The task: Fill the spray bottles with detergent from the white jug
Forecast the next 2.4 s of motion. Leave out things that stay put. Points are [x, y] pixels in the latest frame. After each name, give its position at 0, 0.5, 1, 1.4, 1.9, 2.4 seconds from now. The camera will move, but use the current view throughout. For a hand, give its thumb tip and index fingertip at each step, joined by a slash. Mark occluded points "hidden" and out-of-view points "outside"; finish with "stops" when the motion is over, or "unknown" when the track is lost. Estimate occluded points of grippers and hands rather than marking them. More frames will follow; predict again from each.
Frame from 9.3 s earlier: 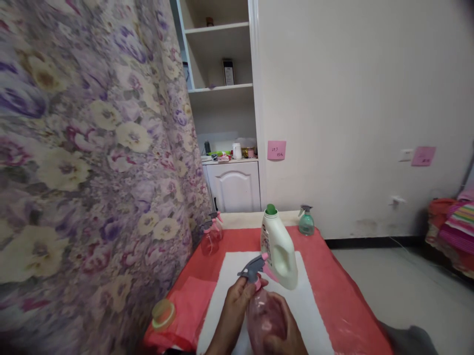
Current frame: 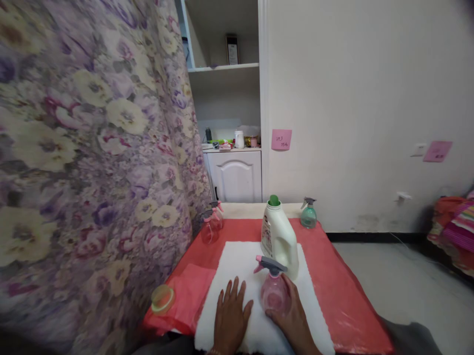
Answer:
left hand: [248, 302]/[246, 283] [248, 301]/[242, 282] [248, 301]/[242, 282] [247, 300]/[243, 283] [246, 286]/[241, 270] [246, 286]/[241, 270]

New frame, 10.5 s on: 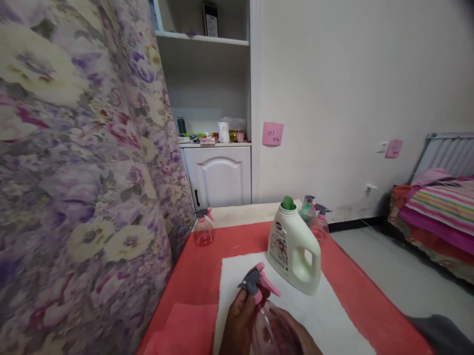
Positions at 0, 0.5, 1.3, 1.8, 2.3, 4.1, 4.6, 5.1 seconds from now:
left hand: [252, 295]/[258, 284] [253, 297]/[259, 286] [257, 292]/[261, 284] [260, 292]/[261, 286] [258, 291]/[258, 284] [261, 293]/[260, 288] [264, 296]/[261, 287] [265, 295]/[260, 283]
right hand: outside/[266, 311] outside/[266, 308] [279, 343]/[274, 304] [277, 350]/[275, 302] outside/[277, 301] unknown

